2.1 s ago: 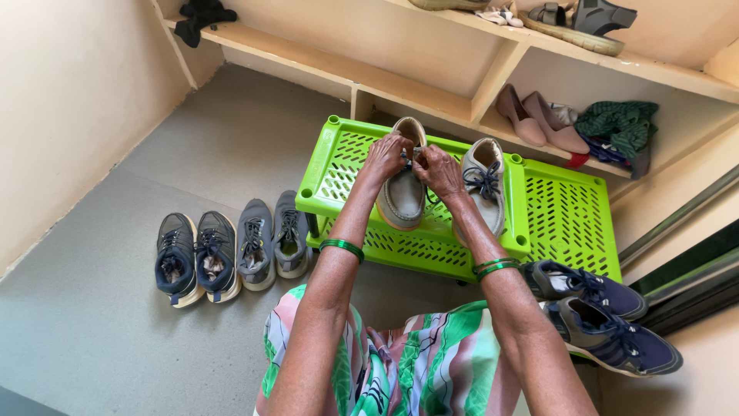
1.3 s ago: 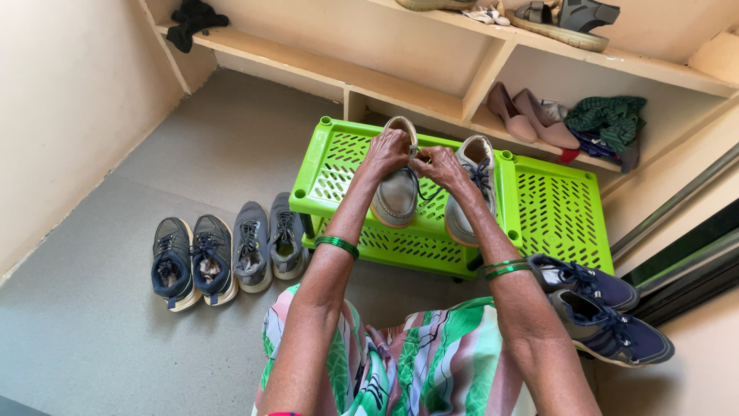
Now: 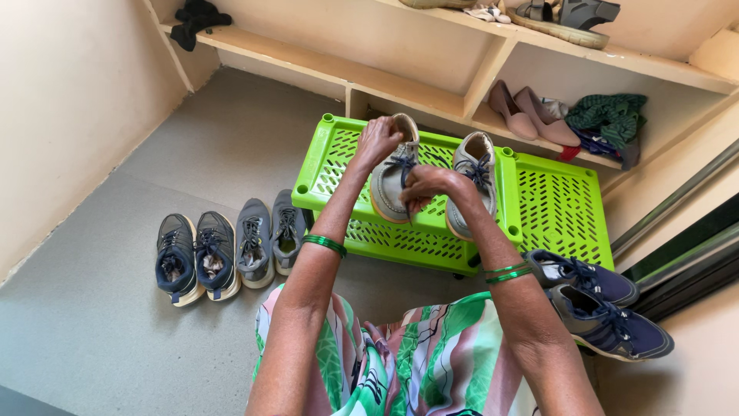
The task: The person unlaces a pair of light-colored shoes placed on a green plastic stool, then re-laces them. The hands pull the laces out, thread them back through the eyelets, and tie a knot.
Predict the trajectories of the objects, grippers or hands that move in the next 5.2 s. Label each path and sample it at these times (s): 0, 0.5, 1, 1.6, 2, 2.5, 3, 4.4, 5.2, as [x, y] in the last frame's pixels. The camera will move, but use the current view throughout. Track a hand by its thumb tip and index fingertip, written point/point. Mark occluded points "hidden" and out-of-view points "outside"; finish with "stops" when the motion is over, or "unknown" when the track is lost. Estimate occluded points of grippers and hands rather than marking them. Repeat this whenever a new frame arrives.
navy shoelace: [402, 164] [410, 168] [401, 166] [408, 170] [407, 173] [408, 171] [407, 170] [415, 148] [384, 154]
left hand: [402, 133]/[393, 127] [399, 153]/[402, 147] [372, 148]/[379, 137] [397, 156]/[404, 154] [400, 164]/[402, 159] [404, 141]/[401, 139] [412, 149]/[410, 150] [415, 141]/[415, 131] [335, 108]/[341, 114]
right hand: [402, 198]/[410, 204] [418, 162]/[412, 152] [419, 156]/[414, 156] [417, 155]/[419, 160] [411, 158]/[417, 159] [411, 153]/[413, 163] [412, 159]/[409, 149] [423, 109]/[419, 111] [407, 169]/[415, 159]

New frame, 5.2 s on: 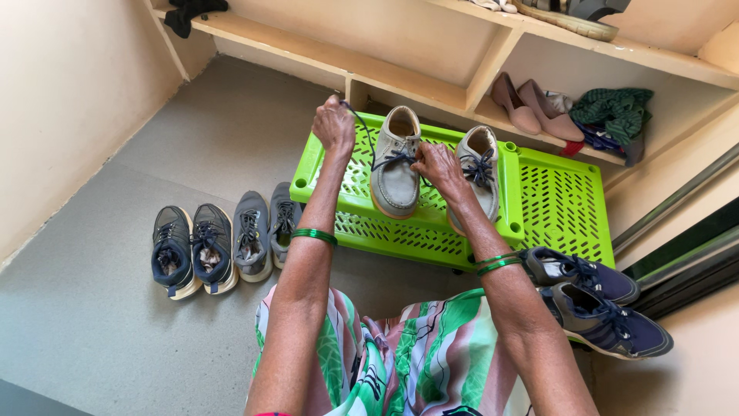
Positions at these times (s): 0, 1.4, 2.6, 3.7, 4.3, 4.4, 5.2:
navy shoelace: [387, 151] [412, 155] [416, 153] [413, 151] [404, 154] [403, 155] [414, 155]
left hand: [337, 103]/[343, 109] [390, 153]/[393, 151] [400, 155]/[401, 154] [407, 149]/[404, 138] [387, 147]/[395, 142] [391, 146]/[398, 144] [398, 151]/[400, 151]
right hand: [410, 167]/[419, 157] [437, 153]/[436, 155] [439, 134]/[440, 130] [419, 138]/[420, 132] [416, 162]/[410, 154] [415, 164]/[410, 156] [421, 154]/[420, 151]

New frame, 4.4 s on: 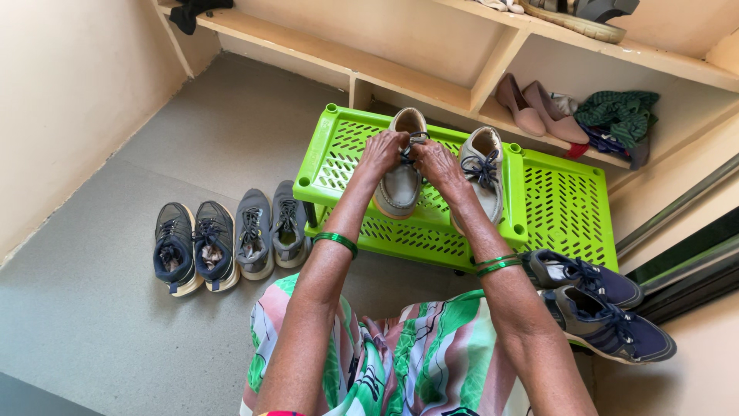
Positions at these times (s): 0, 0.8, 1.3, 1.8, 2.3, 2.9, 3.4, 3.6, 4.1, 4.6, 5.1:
navy shoelace: [408, 155] [418, 155] [423, 155] [414, 150] [410, 150] [405, 149] [412, 149] [418, 146] [414, 143] [401, 142] [415, 150]
left hand: [395, 146]/[402, 143] [402, 151]/[405, 151] [401, 151]/[407, 143] [403, 148]/[405, 138] [397, 150]/[396, 138] [375, 114]/[376, 104] [424, 114]/[425, 106] [415, 105]/[414, 102] [393, 107]/[396, 115] [331, 99]/[329, 111] [394, 143]/[401, 136]
right hand: [419, 164]/[415, 156] [426, 154]/[425, 151] [435, 150]/[435, 147] [413, 164]/[417, 148] [415, 155]/[418, 147] [420, 151]/[423, 146] [410, 144]/[415, 144] [421, 131]/[421, 136] [435, 124]/[433, 126] [433, 163]/[433, 156] [435, 154]/[437, 151]

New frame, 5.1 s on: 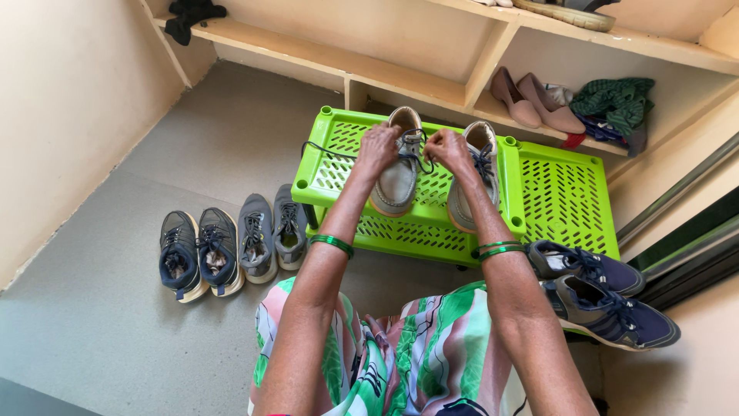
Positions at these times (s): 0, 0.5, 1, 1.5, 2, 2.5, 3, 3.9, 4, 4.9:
navy shoelace: [408, 148] [412, 147] [406, 153] [399, 149] [405, 152] [404, 159] [408, 150] [374, 155] [376, 159] [393, 150]
left hand: [387, 142]/[393, 134] [391, 151]/[396, 150] [392, 154]/[394, 151] [380, 152]/[385, 146] [388, 150]/[389, 147] [395, 132]/[398, 130] [408, 153]/[406, 136] [345, 131]/[324, 136] [349, 161]/[330, 152] [381, 144]/[379, 144]
right hand: [427, 150]/[430, 148] [432, 134]/[431, 131] [414, 153]/[416, 152] [421, 133]/[424, 131] [418, 152]/[415, 149] [415, 160]/[413, 156] [416, 141]/[421, 141] [407, 165]/[403, 156] [406, 166]/[404, 157] [407, 147]/[407, 143]

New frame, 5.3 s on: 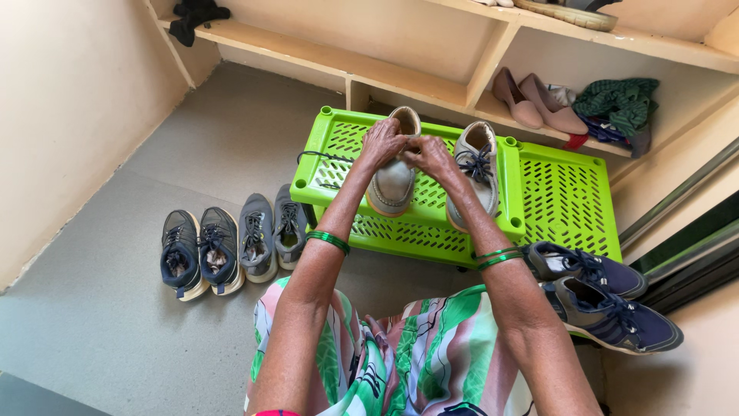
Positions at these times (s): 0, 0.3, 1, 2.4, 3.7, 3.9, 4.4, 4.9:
navy shoelace: [396, 151] [350, 158] [397, 145] [399, 147] [409, 147] [409, 150] [393, 151] [391, 155]
left hand: [400, 139]/[393, 138] [409, 134]/[404, 133] [396, 132]/[395, 131] [401, 114]/[404, 113] [383, 145]/[386, 147] [387, 151]/[390, 148] [385, 146]/[385, 147] [380, 151]/[382, 150]
right hand: [403, 156]/[405, 153] [391, 151]/[396, 152] [405, 129]/[400, 133] [402, 143]/[401, 138] [426, 115]/[417, 119] [427, 132]/[426, 136] [399, 157]/[398, 148] [402, 151]/[400, 150]

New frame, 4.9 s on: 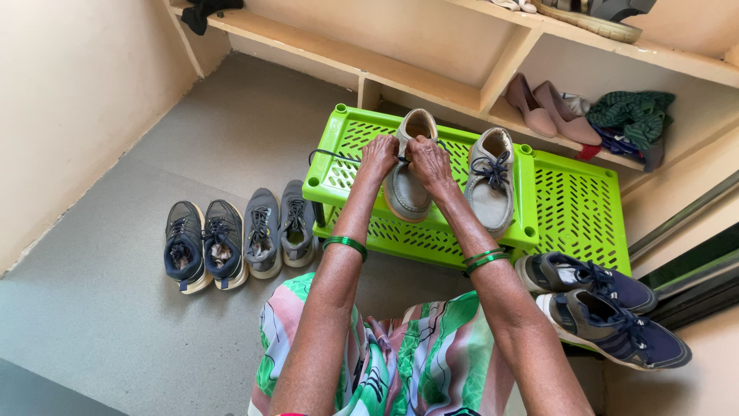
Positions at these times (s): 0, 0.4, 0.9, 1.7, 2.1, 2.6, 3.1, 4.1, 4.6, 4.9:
navy shoelace: [403, 158] [407, 158] [426, 161] [435, 159] [440, 141] [441, 134] [457, 136] [446, 137] [444, 141] [415, 158]
left hand: [392, 154]/[394, 153] [391, 150]/[394, 147] [401, 154]/[408, 151] [444, 139]/[441, 128] [440, 123]/[433, 123] [440, 131]/[434, 132] [471, 116]/[468, 116] [441, 125]/[444, 113] [446, 129]/[446, 120] [398, 141]/[398, 134]
right hand: [415, 155]/[413, 153] [424, 133]/[422, 135] [465, 144]/[466, 143] [437, 157]/[439, 147] [435, 139]/[438, 138] [456, 110]/[451, 109] [432, 163]/[435, 159] [457, 126]/[458, 127] [437, 142]/[437, 147] [422, 159]/[414, 154]

